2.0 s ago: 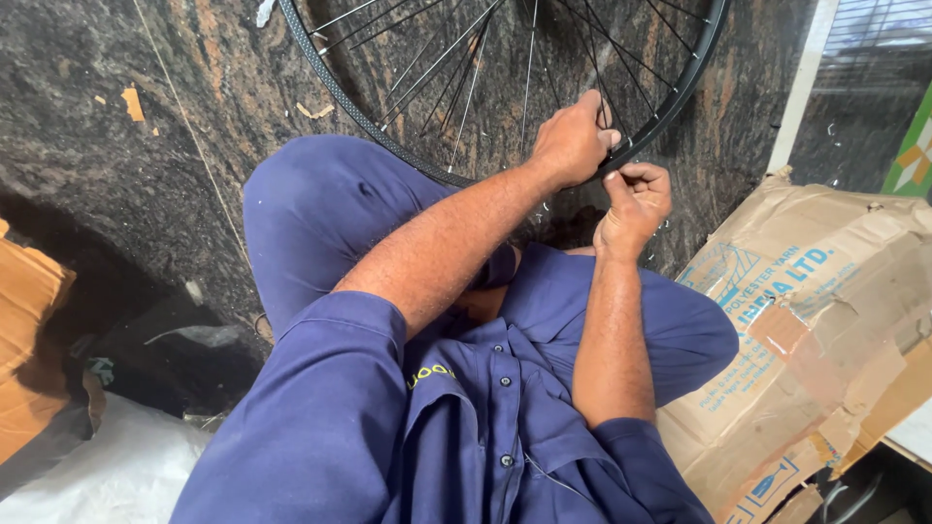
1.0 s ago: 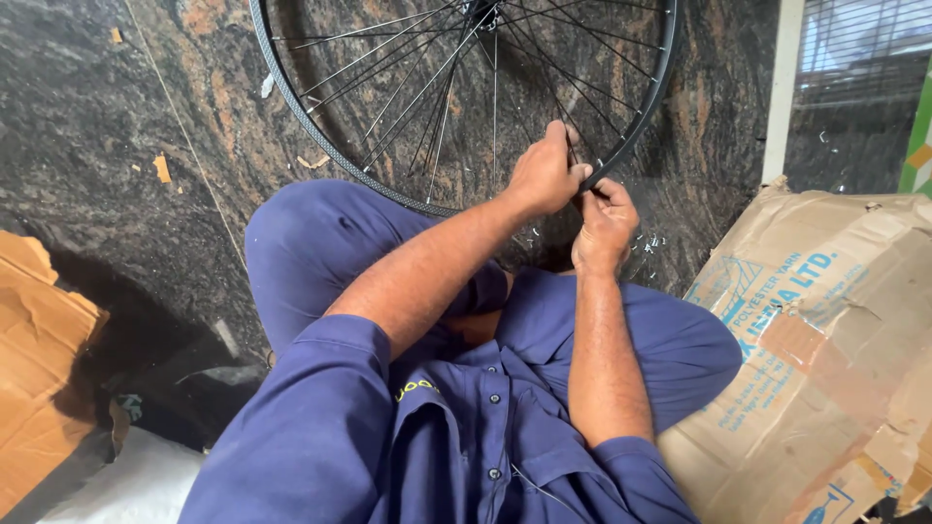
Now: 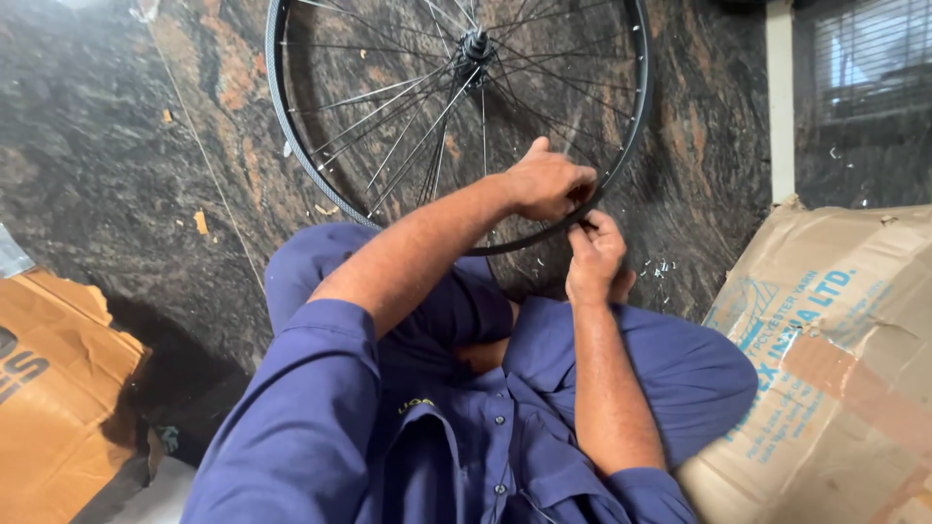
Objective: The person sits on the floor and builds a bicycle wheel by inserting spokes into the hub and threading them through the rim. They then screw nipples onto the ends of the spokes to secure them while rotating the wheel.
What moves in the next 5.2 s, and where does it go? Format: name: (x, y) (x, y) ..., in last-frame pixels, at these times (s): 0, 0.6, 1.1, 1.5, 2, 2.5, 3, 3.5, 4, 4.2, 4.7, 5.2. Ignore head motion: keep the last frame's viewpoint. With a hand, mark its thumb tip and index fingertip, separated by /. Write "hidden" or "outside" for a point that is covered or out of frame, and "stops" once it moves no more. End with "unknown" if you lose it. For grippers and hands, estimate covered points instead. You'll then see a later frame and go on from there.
black spoked bicycle wheel: (470, 55) (468, 54) (470, 54) (462, 60) (458, 54) (481, 59) (481, 44) (482, 61) (488, 62) (492, 63) (492, 69) (496, 81)
left hand: (570, 205)/(579, 199) (570, 203)/(579, 198) (571, 202)/(586, 190) (570, 195)/(585, 181) (569, 192)/(585, 181) (567, 134)/(572, 131) (464, 76)/(456, 63) (466, 107)/(466, 104) (467, 114)/(464, 121) (467, 109)/(460, 110) (500, 152)/(494, 160) (526, 191)/(508, 185)
right hand: (572, 223)/(581, 210) (577, 220)/(581, 202) (576, 224)/(583, 202) (574, 221)/(583, 194) (576, 218)/(587, 194) (572, 219)/(600, 196) (569, 207)/(598, 186) (566, 207)/(596, 190) stops

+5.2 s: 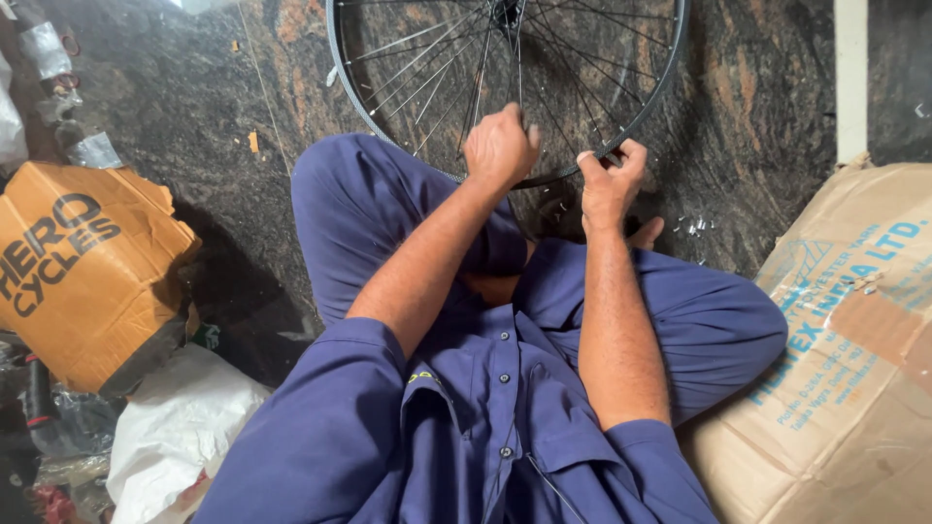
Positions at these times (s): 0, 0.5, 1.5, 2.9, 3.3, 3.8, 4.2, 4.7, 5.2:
black spoked bicycle wheel: (508, 15) (487, 46) (477, 55) (472, 66) (475, 68) (471, 68) (471, 66) (468, 54) (461, 48)
left hand: (534, 132)/(517, 126) (552, 159)/(540, 157) (570, 140)/(555, 123) (566, 140)/(551, 126) (567, 140)/(554, 125) (563, 141)/(552, 127) (563, 147)/(552, 129) (555, 142)/(548, 131) (551, 145)/(567, 133)
right hand: (585, 154)/(614, 138) (578, 155)/(603, 138) (650, 184)/(651, 179) (572, 174)/(586, 170) (573, 171)/(587, 170) (567, 170)/(584, 170) (572, 169)/(581, 161) stops

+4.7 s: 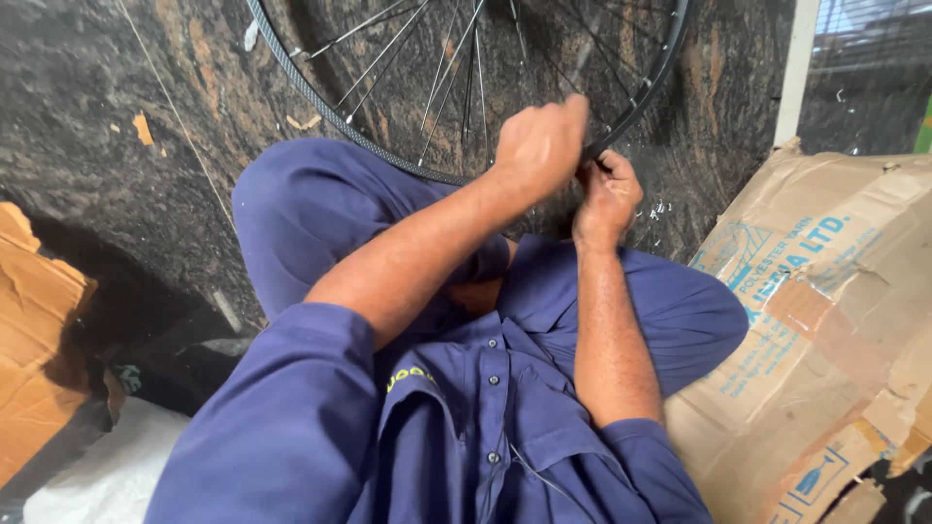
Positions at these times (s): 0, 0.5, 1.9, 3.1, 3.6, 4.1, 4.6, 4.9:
black spoked bicycle wheel: (472, 17) (466, 10) outside outside outside outside outside outside
left hand: (577, 135)/(568, 120) (576, 141)/(596, 128) (583, 137)/(606, 117) (588, 133)/(600, 128) (589, 131)/(600, 126) (587, 29)/outside (565, 48)/(547, 44) (581, 133)/(563, 127)
right hand: (586, 158)/(591, 149) (583, 157)/(589, 145) (589, 158)/(597, 143) (586, 157)/(596, 142) (588, 158)/(598, 141) (605, 142)/(610, 133) (618, 127)/(623, 117) (636, 112)/(642, 102)

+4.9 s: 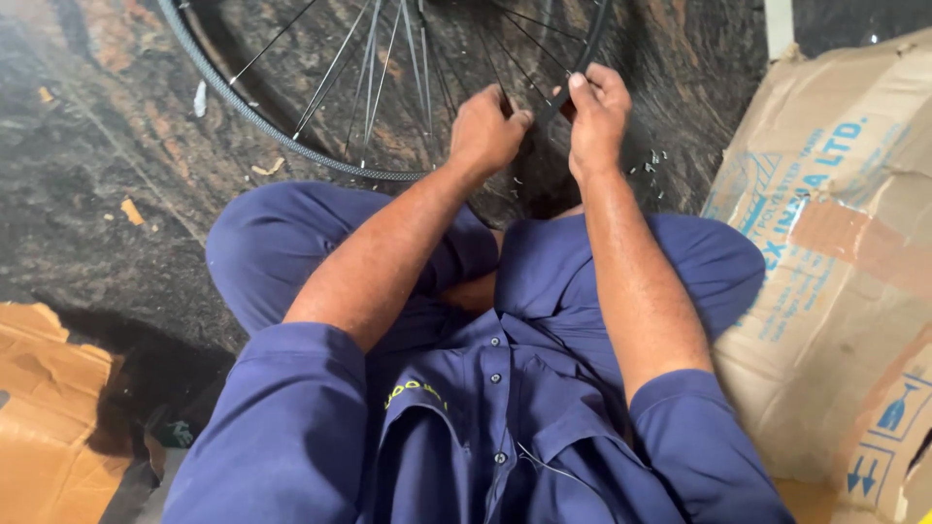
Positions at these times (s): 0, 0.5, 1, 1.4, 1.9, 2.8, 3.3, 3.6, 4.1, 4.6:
black spoked bicycle wheel: (393, 15) (379, 12) (388, 26) (390, 20) (391, 38) (390, 1) outside outside outside outside
left hand: (525, 114)/(508, 113) (525, 104)/(512, 99) (529, 100)/(517, 95) (532, 101)/(516, 95) (528, 99)/(514, 97) (534, 104)/(512, 83) (531, 100)/(535, 75) (536, 126)/(541, 111) (538, 124)/(548, 96) (544, 124)/(553, 109)
right hand: (576, 77)/(580, 65) (679, 150)/(695, 149) (648, 149)/(665, 142) (612, 105)/(610, 95) (541, 135)/(562, 127) (537, 125)/(540, 113) (542, 135)/(546, 118) (549, 133)/(555, 118) stops

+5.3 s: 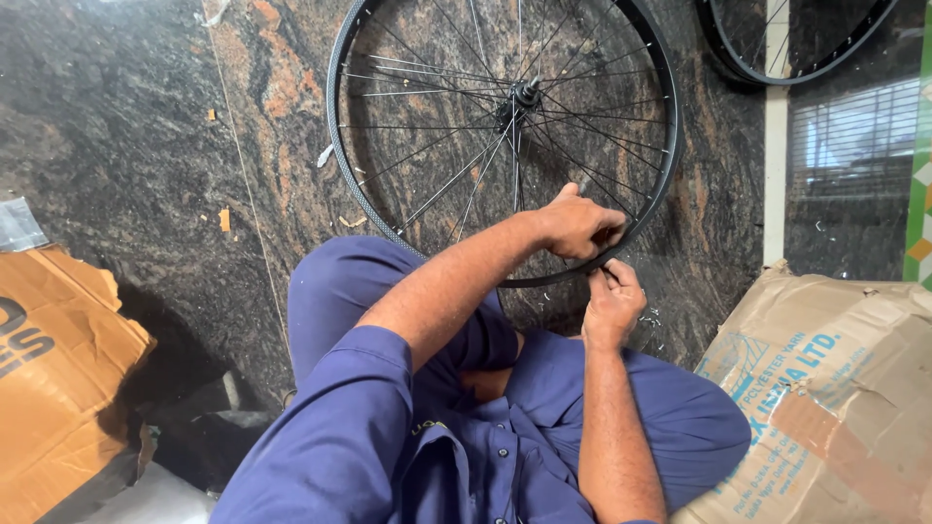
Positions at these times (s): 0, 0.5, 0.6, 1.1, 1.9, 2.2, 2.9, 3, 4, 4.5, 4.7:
black spoked bicycle wheel: (515, 105) (515, 103) (515, 100) (516, 103) (524, 100) (520, 98) (524, 97) (523, 98) (525, 104) (503, 142) (487, 156)
left hand: (588, 254)/(605, 245) (587, 253)/(604, 244) (589, 251)/(600, 246) (586, 252)/(600, 247) (518, 149)/(512, 107) (488, 105)/(498, 99) (530, 129)/(525, 145) (544, 143)/(542, 155) (540, 220)/(531, 208) (557, 244)/(543, 239) (556, 247)/(546, 243)
right hand: (592, 268)/(602, 257) (591, 266)/(601, 255) (589, 266)/(600, 254) (590, 266)/(601, 255) (582, 264)/(603, 246) (583, 260)/(604, 243) (582, 257)/(604, 240) (582, 257)/(604, 240) (585, 260)/(606, 242) (588, 251)/(607, 231) (594, 249)/(612, 231)

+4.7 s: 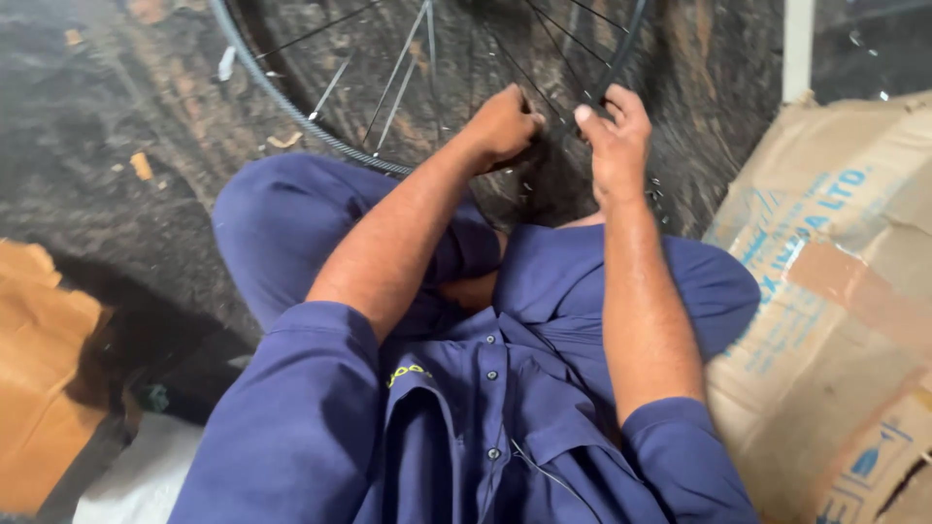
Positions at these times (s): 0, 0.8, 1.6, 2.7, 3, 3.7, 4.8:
black spoked bicycle wheel: (437, 15) (450, 13) (453, 11) outside outside outside outside
left hand: (539, 120)/(528, 117) (565, 113)/(546, 97) (570, 115)/(552, 99) (575, 127)/(551, 99) (576, 119)/(553, 87) (583, 120)/(552, 91) (579, 121)/(556, 96)
right hand: (583, 114)/(605, 86) (629, 162)/(637, 160) (582, 156)/(587, 147) (577, 145)/(581, 135) (581, 142)/(587, 129) stops

